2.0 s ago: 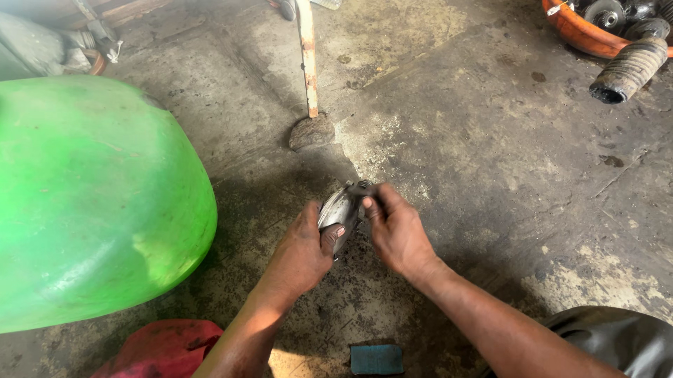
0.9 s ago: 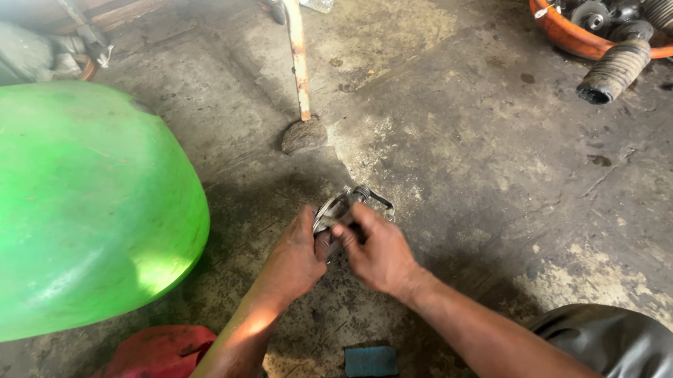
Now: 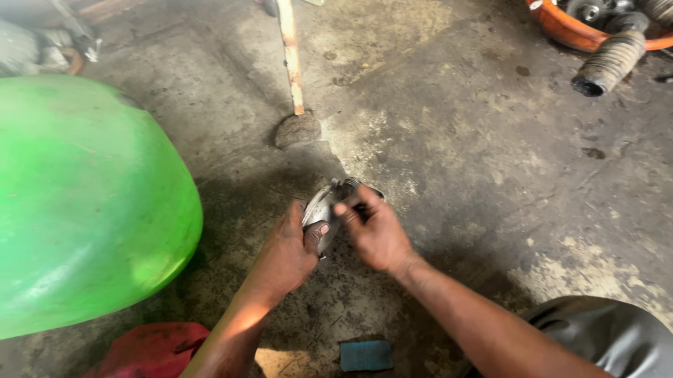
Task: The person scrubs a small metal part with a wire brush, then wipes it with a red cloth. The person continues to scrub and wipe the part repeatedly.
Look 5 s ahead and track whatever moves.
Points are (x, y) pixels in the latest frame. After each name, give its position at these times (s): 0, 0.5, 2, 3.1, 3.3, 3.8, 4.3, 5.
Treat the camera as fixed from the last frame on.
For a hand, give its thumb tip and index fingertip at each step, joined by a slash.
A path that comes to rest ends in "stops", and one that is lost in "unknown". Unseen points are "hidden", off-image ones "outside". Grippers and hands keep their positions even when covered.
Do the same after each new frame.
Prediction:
round metal brake plate with lever: (323, 214) (320, 215) (324, 220) (328, 219) stops
left hand: (323, 226)/(307, 215) (318, 223)/(306, 212) (318, 225)/(306, 212) (321, 225)/(307, 211) (325, 242)/(308, 203) (328, 238)/(320, 223) (329, 238)/(321, 229) (324, 237)/(316, 221)
right hand: (339, 218)/(340, 220) (330, 219)/(334, 223) (338, 213)/(347, 222) (362, 189)/(363, 205) (358, 200)/(357, 209) (352, 201)/(348, 217) (353, 199)/(356, 200) (362, 207)/(360, 213)

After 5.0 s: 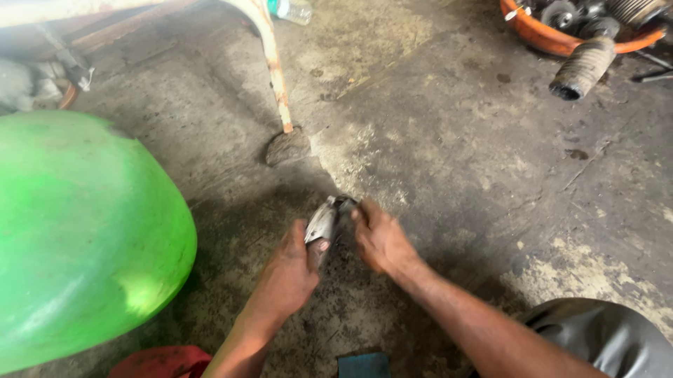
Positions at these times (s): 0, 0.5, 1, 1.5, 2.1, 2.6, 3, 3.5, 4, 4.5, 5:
round metal brake plate with lever: (323, 228) (323, 230) (325, 234) (325, 232) (321, 232) (325, 232) (329, 231) (322, 232) (311, 234) (286, 200) (303, 212)
small gray abrasive piece: (348, 208) (344, 210) (345, 213) (342, 211) (341, 217) (342, 211) (340, 208) (328, 239) (364, 272) (377, 273) hidden
stained red cloth: (160, 363) (160, 363) (160, 363) (160, 363) (160, 363) (160, 363) (160, 363) (160, 363) (160, 363) (160, 363) (305, 294)
left hand: (316, 246)/(308, 231) (315, 236)/(304, 228) (319, 233)/(307, 228) (318, 236)/(305, 232) (316, 231)/(306, 223) (323, 239)/(306, 229) (327, 247)/(313, 239) (332, 266)/(317, 235) (308, 212)/(303, 217) (229, 160)/(259, 186) (312, 204)/(319, 209)
right hand: (353, 214)/(351, 221) (345, 217)/(337, 228) (344, 214)/(340, 229) (343, 211)/(340, 221) (337, 219)/(335, 233) (339, 210)/(339, 223) (345, 210)/(351, 210) (321, 239)/(324, 230) (384, 275)/(361, 255) outside/(228, 357) (343, 267)/(351, 245)

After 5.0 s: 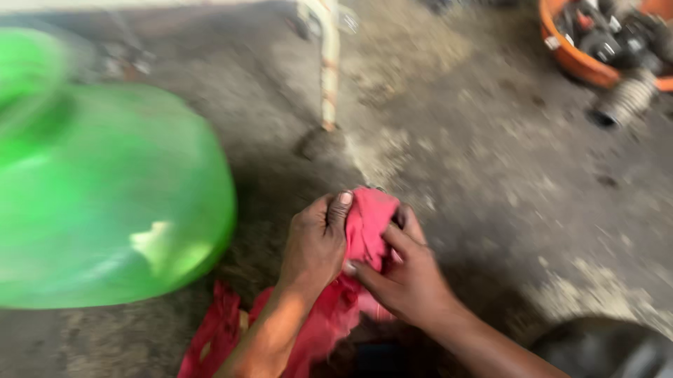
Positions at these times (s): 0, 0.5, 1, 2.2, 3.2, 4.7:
round metal brake plate with lever: (334, 204) (349, 216) (347, 216) hidden (316, 241) (341, 252)
small gray abrasive piece: hidden hidden hidden hidden (385, 263) (368, 230)
stained red cloth: (336, 279) (335, 307) (335, 300) (344, 280) (329, 322) (329, 322)
left hand: (346, 195)/(350, 202) (317, 200)/(338, 218) (311, 197)/(327, 226) (328, 205)/(328, 233) (308, 200)/(312, 220) (328, 217)/(330, 248)
right hand: (369, 260)/(379, 239) (357, 272)/(339, 244) (340, 303)/(347, 256) (365, 238)/(368, 218) (408, 295)/(390, 284) (375, 232)/(370, 227)

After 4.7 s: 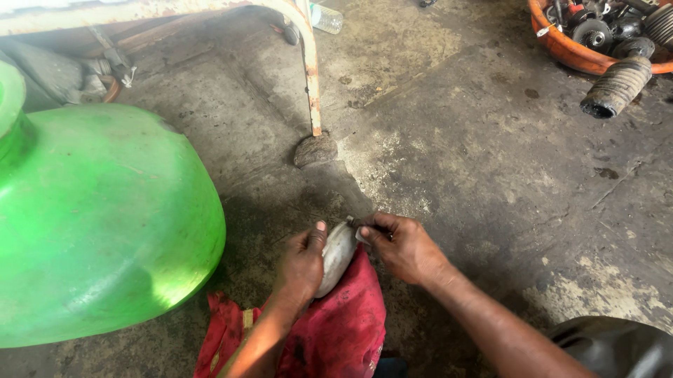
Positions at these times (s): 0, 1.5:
right hand: (368, 236)/(363, 231) (363, 226)/(358, 218)

